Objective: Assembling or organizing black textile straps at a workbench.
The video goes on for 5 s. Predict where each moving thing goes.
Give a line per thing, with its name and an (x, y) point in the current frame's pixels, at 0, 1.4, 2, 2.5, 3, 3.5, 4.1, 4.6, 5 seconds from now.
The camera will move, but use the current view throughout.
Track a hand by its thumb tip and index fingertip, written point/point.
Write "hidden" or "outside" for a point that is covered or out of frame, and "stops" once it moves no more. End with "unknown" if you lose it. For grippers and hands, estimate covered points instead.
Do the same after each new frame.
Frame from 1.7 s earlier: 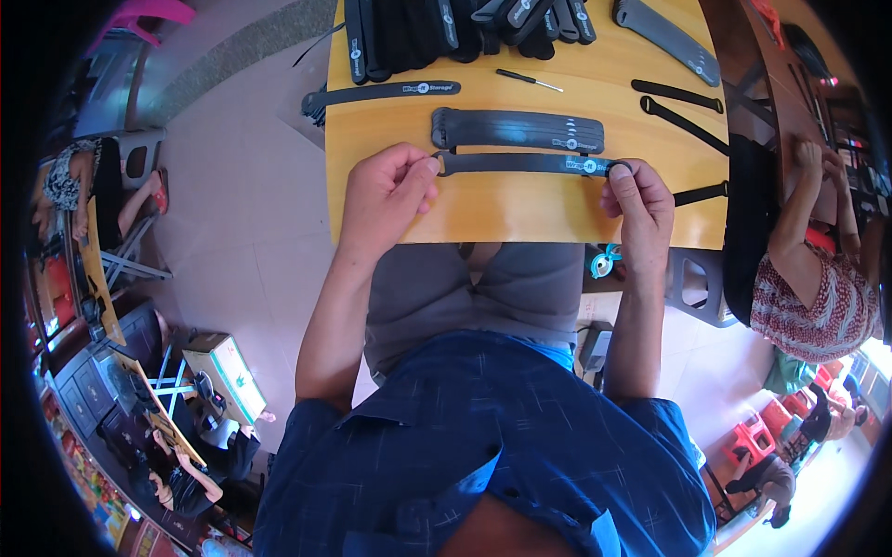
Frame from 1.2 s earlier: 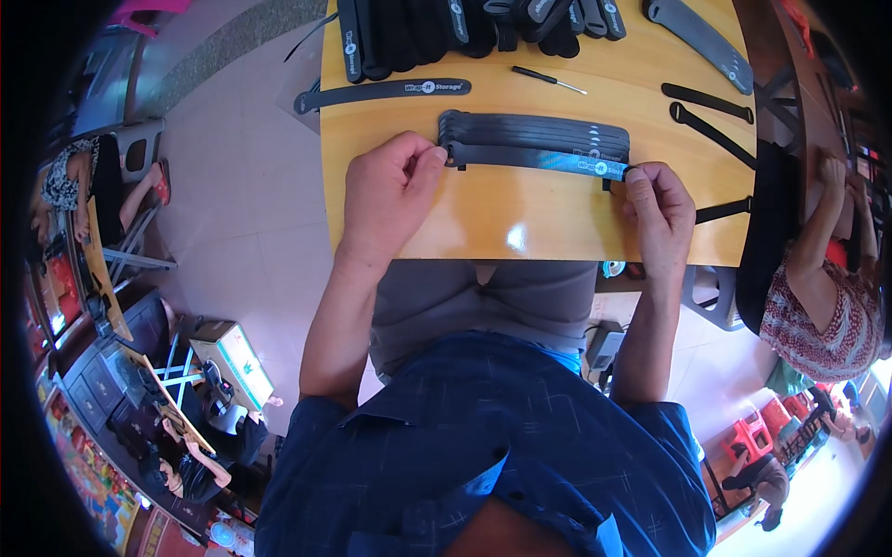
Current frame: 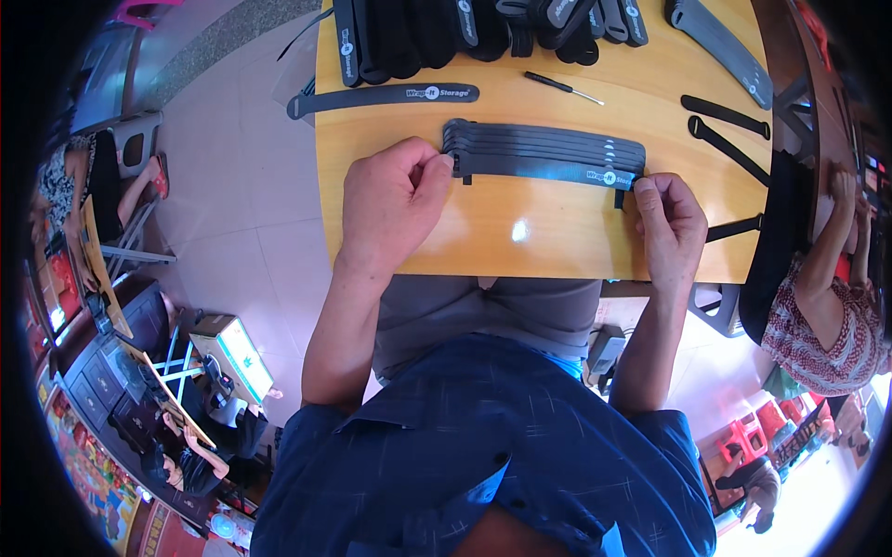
gray-black logo strap: (385, 95) (385, 95) (385, 95) (385, 95) (385, 95) (385, 95) (385, 95) (358, 104) (384, 365)
left hand: (445, 161)/(436, 173) (442, 162)/(432, 178) (442, 160)/(431, 175) (428, 164)/(419, 174) (527, 229)/(510, 143) (502, 218)/(470, 131) (329, 118)/(293, 90) (286, 122)/(293, 132) (357, 349)/(350, 356)
right hand: (641, 180)/(638, 190) (634, 175)/(635, 189) (633, 177)/(636, 190) (640, 185)/(656, 171) (526, 224)/(551, 152) (569, 217)/(615, 152) (573, 217)/(622, 154) (592, 216)/(642, 167) (409, 345)/(374, 323)

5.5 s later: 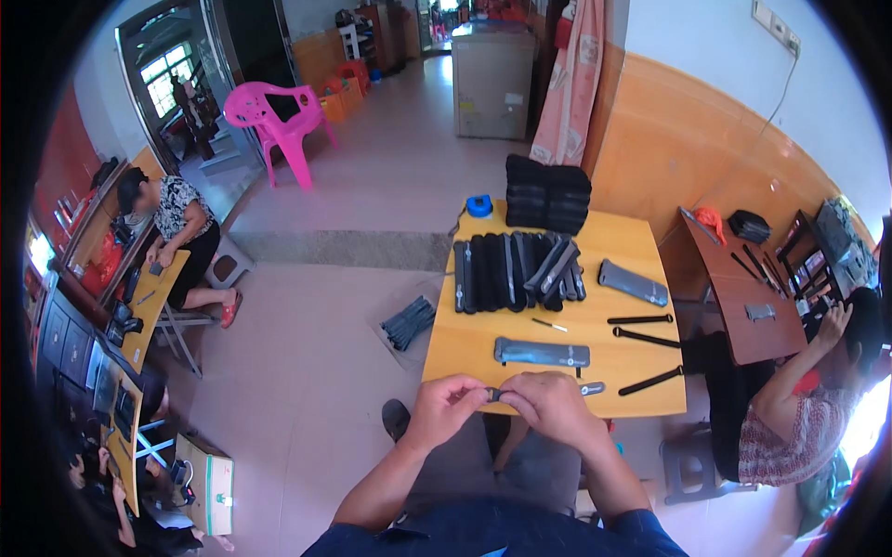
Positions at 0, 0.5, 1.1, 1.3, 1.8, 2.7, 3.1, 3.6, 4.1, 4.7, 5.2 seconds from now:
gray-black logo strap: (544, 393) (537, 378) (540, 364) (541, 362) (541, 362) (540, 364) (540, 363) (539, 363) (538, 363) (538, 354) (538, 354)
left hand: (480, 390)/(483, 389) (484, 369)/(485, 373) (487, 360)/(484, 363) (490, 354)/(487, 358) (491, 354)/(486, 359) (491, 356)/(486, 360) (491, 355)/(486, 360) (491, 355)/(485, 360) (490, 356)/(484, 360) (496, 368)/(494, 338) (518, 399)/(513, 350)
right hand: (507, 398)/(509, 390) (584, 384)/(585, 389) (593, 365)/(594, 360) (593, 365)/(594, 362) (593, 364)/(595, 362) (593, 366)/(595, 364) (592, 365)/(594, 364) (592, 365)/(594, 364) (589, 364)/(593, 365) (574, 361)/(581, 346) (526, 398)/(537, 357)

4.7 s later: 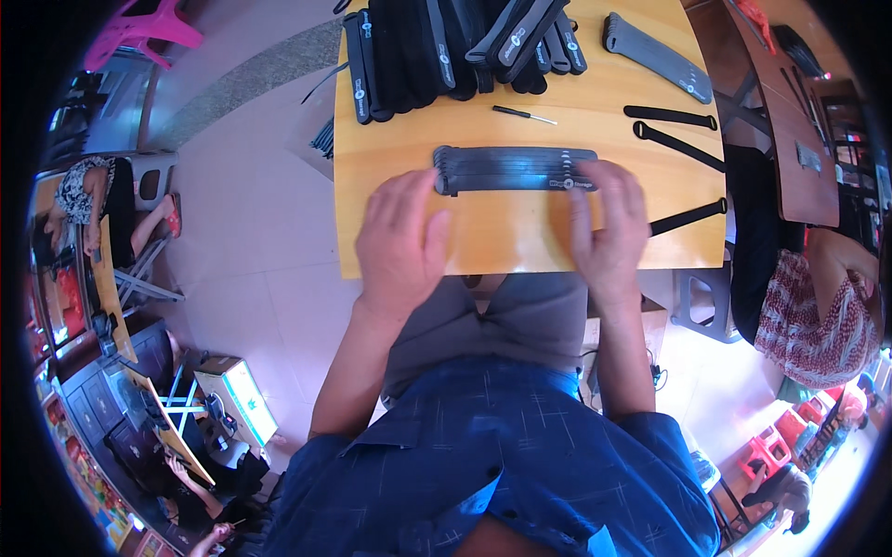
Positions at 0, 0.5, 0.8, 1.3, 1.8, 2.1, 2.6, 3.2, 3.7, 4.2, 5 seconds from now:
gray-black logo strap: (686, 217) (686, 217) (686, 217) (686, 217) (686, 217) (686, 217) (686, 217) (686, 217) (674, 250) (603, 312) (522, 218)
left hand: (446, 216)/(431, 170) (492, 247)/(472, 174) (493, 251)/(469, 174) (537, 244)/(521, 163) (489, 226)/(454, 152) (482, 223)/(440, 153) unknown
right hand: (576, 192)/(587, 168) (503, 248)/(513, 182) (527, 245)/(541, 181) unknown

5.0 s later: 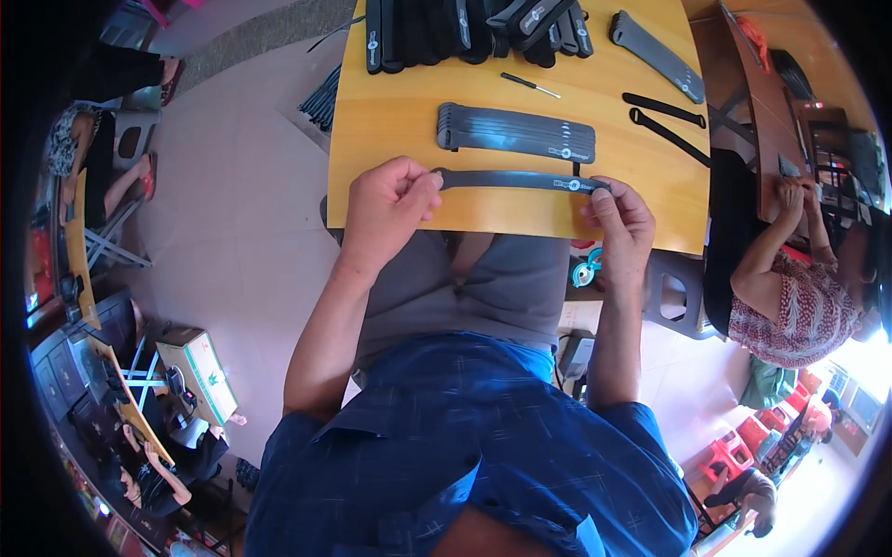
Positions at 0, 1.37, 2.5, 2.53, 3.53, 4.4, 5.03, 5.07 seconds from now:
gray-black logo strap: (520, 178) (517, 155) (514, 165) (516, 155) (513, 156) (513, 155) (519, 148) (518, 148)
left hand: (434, 177)/(435, 186) (437, 149)/(426, 161) unknown
right hand: (600, 189)/(593, 181) (596, 175)/(596, 169) (595, 171)/(596, 166) (595, 171)/(596, 166) (591, 168)/(593, 166) (590, 165)/(594, 165) (578, 150)/(582, 141) (575, 147)/(577, 139)

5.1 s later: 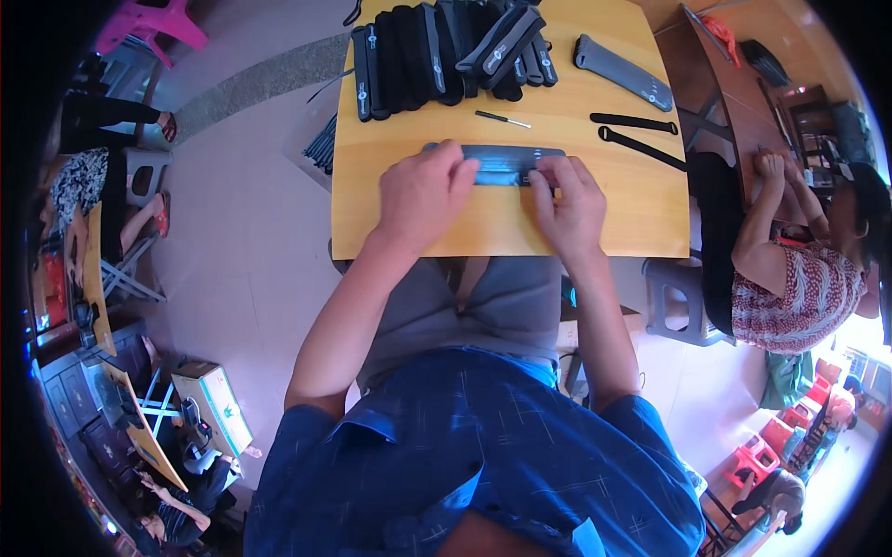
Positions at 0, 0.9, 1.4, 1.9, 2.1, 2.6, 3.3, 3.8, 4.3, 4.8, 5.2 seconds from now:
left hand: (469, 163)/(450, 171) (411, 188)/(404, 192) (426, 183)/(421, 184) (426, 183)/(421, 182) (427, 180)/(422, 180) (498, 148)/(496, 147) (437, 142)/(435, 133) (453, 205)/(432, 144) (470, 235)/(440, 163) (468, 229)/(440, 158) (468, 226)/(446, 160)
right hand: (548, 171)/(548, 163) (582, 179)/(582, 172) (569, 189)/(567, 179) (571, 190)/(570, 184) (571, 189)/(573, 176) (519, 136)/(516, 91) (553, 144)/(554, 100) (537, 144)/(553, 105) (514, 223)/(543, 164) (516, 218)/(542, 163) (520, 216)/(543, 162)

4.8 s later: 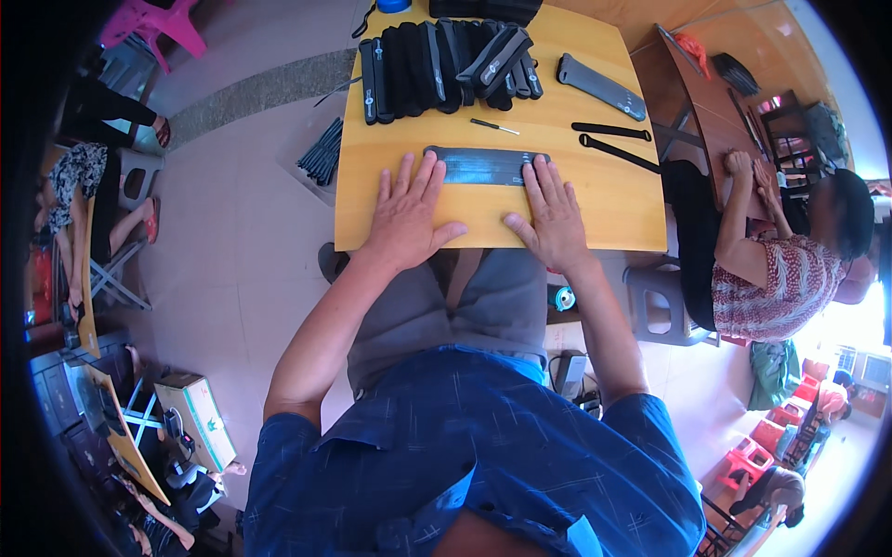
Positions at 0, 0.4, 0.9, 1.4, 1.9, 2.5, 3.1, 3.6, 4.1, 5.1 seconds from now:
gray-black logo strap: (620, 153) (620, 153) (619, 164) (595, 230) (537, 252) (487, 212) (485, 187) stops
left hand: (461, 226)/(437, 161) (462, 223)/(442, 162) (475, 301)/(473, 252) (480, 297)/(487, 259) (497, 270)/(498, 236) (422, 213)/(423, 217) (418, 199)/(414, 206) (434, 210)/(432, 207) (483, 253)/(484, 247) (435, 192)/(423, 197)
right hand: (506, 216)/(529, 166) (509, 214)/(530, 165) (591, 175)/(605, 154) (585, 254)/(591, 224) (550, 258)/(546, 248) (544, 230)/(542, 224) (555, 195)/(553, 191) (548, 196)/(550, 187) (542, 186)/(536, 176) (457, 175)/(481, 169)

